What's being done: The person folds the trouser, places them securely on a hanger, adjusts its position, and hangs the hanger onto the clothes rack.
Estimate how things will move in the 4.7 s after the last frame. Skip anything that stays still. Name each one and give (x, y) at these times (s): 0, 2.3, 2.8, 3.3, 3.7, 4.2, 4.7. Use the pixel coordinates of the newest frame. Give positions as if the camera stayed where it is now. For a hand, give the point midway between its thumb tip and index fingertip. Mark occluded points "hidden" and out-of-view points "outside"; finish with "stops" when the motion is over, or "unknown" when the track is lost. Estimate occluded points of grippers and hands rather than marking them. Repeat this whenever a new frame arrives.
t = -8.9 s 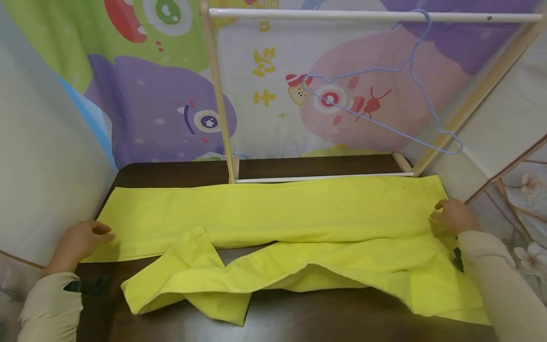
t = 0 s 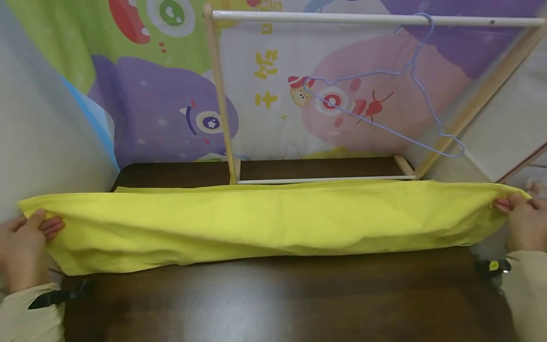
left hand: (49, 208) (107, 192) unknown

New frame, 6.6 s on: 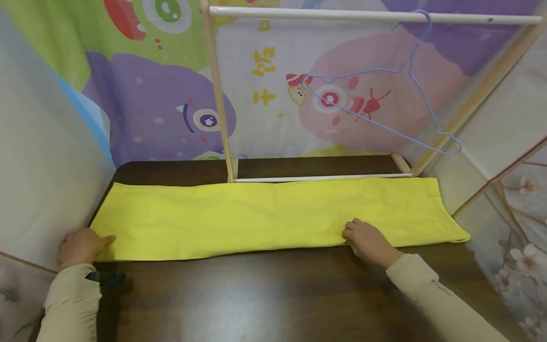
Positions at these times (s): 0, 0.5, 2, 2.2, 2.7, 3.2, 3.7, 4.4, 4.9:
yellow trousers: (279, 216) (281, 217) (282, 220) (284, 225) stops
left hand: (109, 238) (110, 233) (109, 235) (111, 236) (114, 231) (113, 221) (103, 225) stops
right hand: (339, 238) (339, 224) (335, 254) (335, 268) (339, 240) (349, 192) (348, 186) (376, 186) (393, 188)

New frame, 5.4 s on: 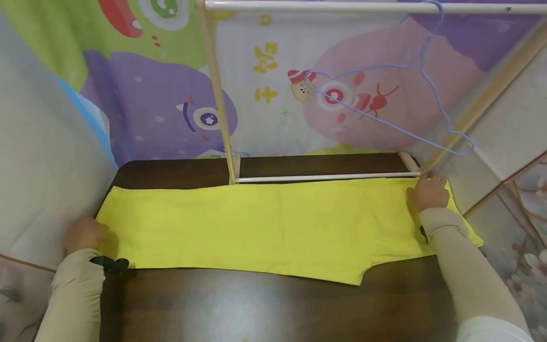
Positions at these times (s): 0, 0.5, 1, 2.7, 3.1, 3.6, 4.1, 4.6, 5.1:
right hand: (406, 182) (347, 193) (385, 194) (309, 221) (359, 223) (405, 224) unknown

